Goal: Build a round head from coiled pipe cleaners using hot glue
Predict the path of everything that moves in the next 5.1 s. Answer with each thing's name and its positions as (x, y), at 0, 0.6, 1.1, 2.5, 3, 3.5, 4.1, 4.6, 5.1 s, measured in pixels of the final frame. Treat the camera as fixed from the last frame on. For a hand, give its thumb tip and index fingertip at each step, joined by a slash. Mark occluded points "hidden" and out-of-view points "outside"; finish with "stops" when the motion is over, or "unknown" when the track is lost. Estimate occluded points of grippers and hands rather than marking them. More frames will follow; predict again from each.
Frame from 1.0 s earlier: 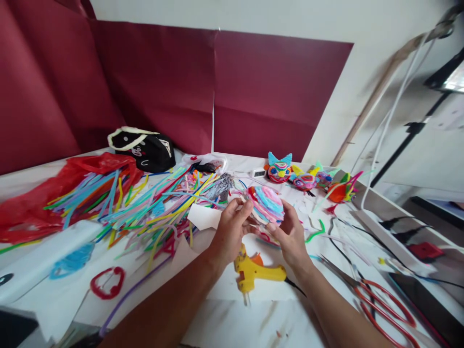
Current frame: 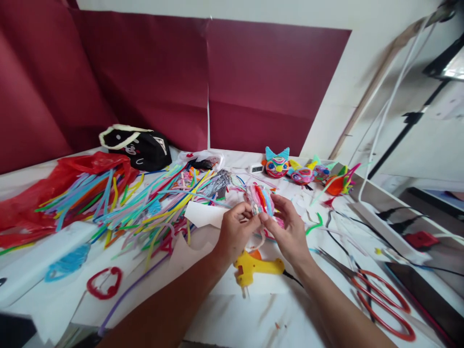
left hand: (264, 215)/(256, 221) (269, 220)/(262, 225) (274, 224)/(267, 229) (266, 213)/(266, 217) (262, 210)/(260, 219) (259, 208)/(255, 218) (263, 209)/(258, 216) (258, 204)/(253, 213) (256, 203)/(252, 208)

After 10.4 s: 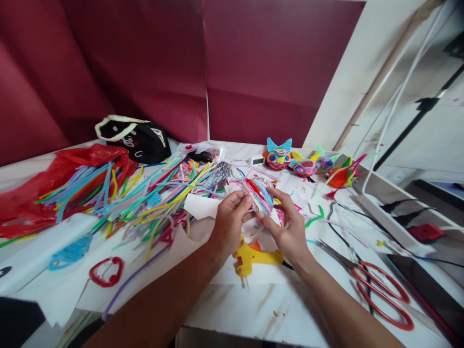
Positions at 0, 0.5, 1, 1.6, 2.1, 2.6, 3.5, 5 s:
pink and blue coiled pipe cleaner dome: (259, 195) (257, 196) (255, 199) (252, 201) (254, 201) (255, 198) (252, 191) (225, 175)
yellow hot glue gun: (254, 256) (254, 256) (254, 256) (254, 256) (254, 256) (254, 256) (254, 256) (262, 228)
left hand: (254, 196)/(254, 198) (250, 194)/(251, 197) (245, 196)/(243, 197) (241, 194)/(241, 195) (242, 193)/(246, 195) (264, 205)/(264, 202) (253, 196)/(251, 192) (219, 180)/(213, 181)
right hand: (260, 211)/(267, 189) (260, 213)/(264, 190) (256, 213)/(261, 192) (257, 215)/(257, 195) (258, 215)/(260, 195) (261, 211)/(264, 193) (267, 207)/(270, 192) (259, 231)/(258, 226)

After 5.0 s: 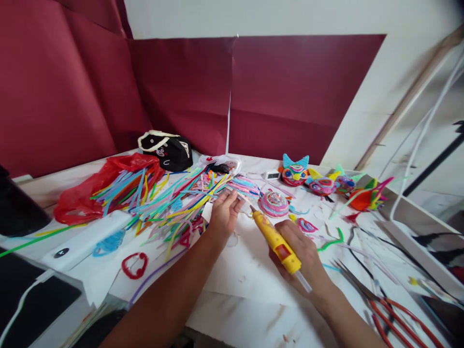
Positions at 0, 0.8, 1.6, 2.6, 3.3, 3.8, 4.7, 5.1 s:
pink and blue coiled pipe cleaner dome: (243, 188) (258, 193) (261, 194) hidden (262, 196) (261, 194) (257, 192) (256, 193)
yellow hot glue gun: (276, 243) (282, 233) (284, 233) (284, 233) (284, 233) (286, 233) (283, 235) (280, 239)
left hand: (236, 192)/(231, 192) (249, 196)/(247, 194) (252, 198)/(250, 196) unknown

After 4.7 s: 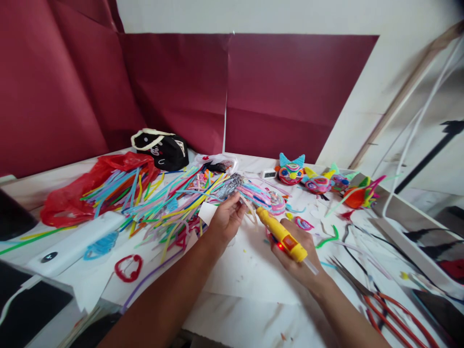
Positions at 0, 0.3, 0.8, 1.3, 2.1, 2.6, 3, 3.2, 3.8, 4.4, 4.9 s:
pink and blue coiled pipe cleaner dome: (254, 191) (253, 192) (255, 193) (257, 193) (249, 190) (238, 186) (239, 186) (245, 187) (266, 198) stops
yellow hot glue gun: (281, 234) (277, 238) (277, 238) (279, 236) (279, 236) (264, 241) (257, 251) (254, 255) (262, 258) stops
left hand: (239, 195)/(237, 190) (237, 194)/(235, 190) (239, 195)/(237, 193) (249, 197)/(246, 196) (234, 192)/(231, 189) (225, 189)/(222, 187) (228, 188)/(224, 188) (236, 190)/(230, 191) (258, 203)/(256, 198) (257, 204)/(252, 202) (255, 201)/(249, 202)
right hand: (273, 239)/(275, 244) (272, 240)/(270, 239) (272, 240)/(269, 238) (272, 241)/(272, 242) (273, 240)/(274, 242) (262, 241)/(266, 239) (258, 261)/(259, 245) (265, 255)/(259, 231) (274, 221)/(270, 228) (275, 218)/(277, 229) (275, 218)/(277, 227)

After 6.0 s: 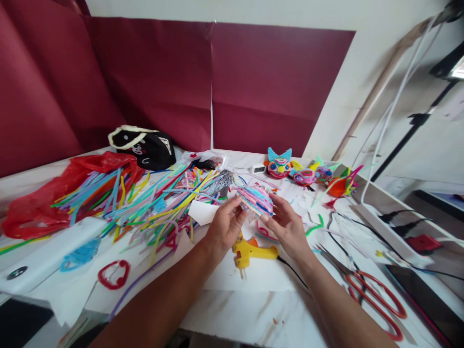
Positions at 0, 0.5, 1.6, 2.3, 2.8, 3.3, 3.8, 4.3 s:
left hand: (243, 197)/(239, 196) (241, 193)/(249, 195) (254, 202)/(255, 202) (253, 201)/(252, 202) (251, 199)/(250, 200) (251, 199)/(250, 199) (250, 200)/(247, 201) (245, 200)/(245, 199)
right hand: (263, 216)/(268, 195) (264, 215)/(270, 196) (260, 217)/(268, 198) (265, 217)/(266, 220) (263, 218)/(265, 223) (265, 213)/(267, 219) (266, 211)/(272, 215) (265, 212)/(269, 196)

